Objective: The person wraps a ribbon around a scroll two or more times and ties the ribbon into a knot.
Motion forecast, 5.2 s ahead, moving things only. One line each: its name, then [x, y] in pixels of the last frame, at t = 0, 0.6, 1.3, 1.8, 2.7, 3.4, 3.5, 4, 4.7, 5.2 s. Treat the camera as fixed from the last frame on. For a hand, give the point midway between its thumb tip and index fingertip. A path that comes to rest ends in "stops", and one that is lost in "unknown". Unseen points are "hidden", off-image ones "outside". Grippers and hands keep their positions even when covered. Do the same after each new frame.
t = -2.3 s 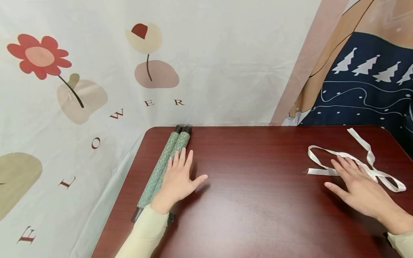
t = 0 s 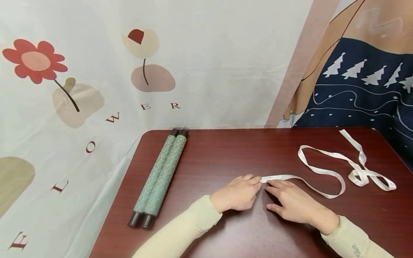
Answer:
white ribbon: [329, 172] [324, 172] [301, 156] [299, 159] [300, 181] [299, 172] stops
left hand: [254, 192] [242, 197] [224, 199] [214, 196] [194, 191] [181, 187] [180, 188] [179, 186] [198, 182] [195, 185]
right hand: [262, 197] [277, 189] [300, 173] [301, 179] [318, 183] [326, 175] [330, 174] [342, 174] [331, 179] [326, 181]

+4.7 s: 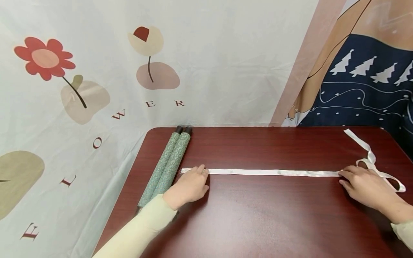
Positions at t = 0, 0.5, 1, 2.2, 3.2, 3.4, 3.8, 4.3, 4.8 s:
green patterned scroll: [166, 170] [166, 170] [166, 170] [166, 170] [166, 170] [168, 165] [185, 159] [217, 169] [245, 176]
left hand: [201, 179] [198, 182] [196, 176] [166, 160] [163, 163] [164, 157] [180, 150] [212, 158] [240, 164]

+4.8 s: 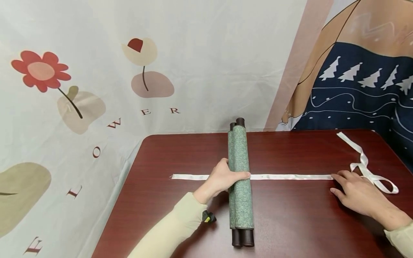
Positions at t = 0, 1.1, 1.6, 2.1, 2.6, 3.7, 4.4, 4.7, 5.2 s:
white ribbon: [296, 177] [296, 177] [296, 177] [296, 177] [295, 176] [287, 177] [281, 178] [276, 178] [274, 178]
green patterned scroll: [240, 181] [257, 185] stops
left hand: [235, 169] [248, 171] [250, 171] [227, 169] [227, 175] [211, 177] [189, 175] [180, 175] [169, 173]

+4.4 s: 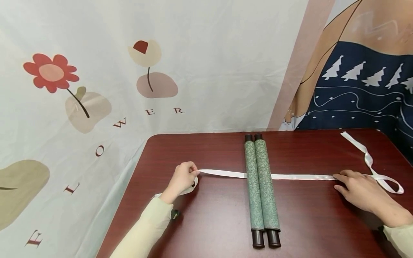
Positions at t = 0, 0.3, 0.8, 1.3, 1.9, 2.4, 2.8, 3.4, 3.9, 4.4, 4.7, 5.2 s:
white ribbon: [284, 177] [279, 178] [277, 177] stops
left hand: [192, 174] [184, 173] [173, 171] [162, 170] [150, 169] [152, 172] [178, 168] [202, 174] [214, 177] [215, 177] [213, 174] [210, 175]
right hand: [331, 183] [337, 184] [337, 182] [338, 180] [341, 179] [342, 178] [327, 176] [310, 180] [303, 178] [302, 181] [302, 181] [300, 177]

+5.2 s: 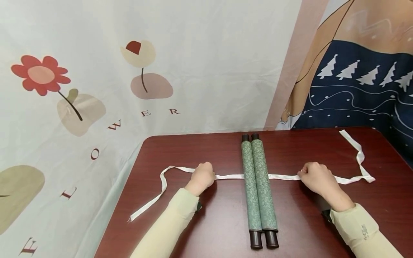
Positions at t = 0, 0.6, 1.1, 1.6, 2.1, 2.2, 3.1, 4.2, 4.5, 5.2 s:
white ribbon: [271, 176] [271, 173] [271, 168] [260, 159] [259, 158] [259, 159] [263, 164] [269, 163] stops
left hand: [207, 176] [221, 155] [240, 156] [253, 160] [261, 165] [263, 165] [260, 165] [257, 162] stops
right hand: [297, 176] [287, 161] [268, 157] [255, 157] [252, 154] [252, 154] [260, 167] [316, 171] [332, 168] unknown

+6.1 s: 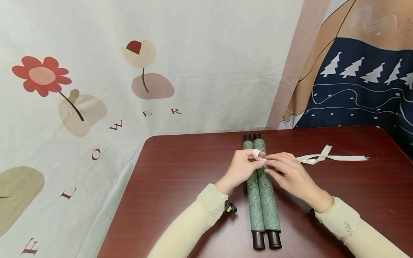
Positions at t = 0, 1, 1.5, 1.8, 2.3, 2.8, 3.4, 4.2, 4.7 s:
white ribbon: [262, 159] [261, 159] [261, 164] [262, 165] [262, 164] [262, 164] [262, 166] [261, 169] [260, 172]
left hand: [261, 160] [254, 163] [256, 175] [257, 173] [260, 171] [258, 170] [254, 169] [243, 170] [232, 176]
right hand: [260, 167] [260, 164] [264, 166] [266, 165] [263, 165] [259, 164] [261, 166] [270, 169] [276, 170]

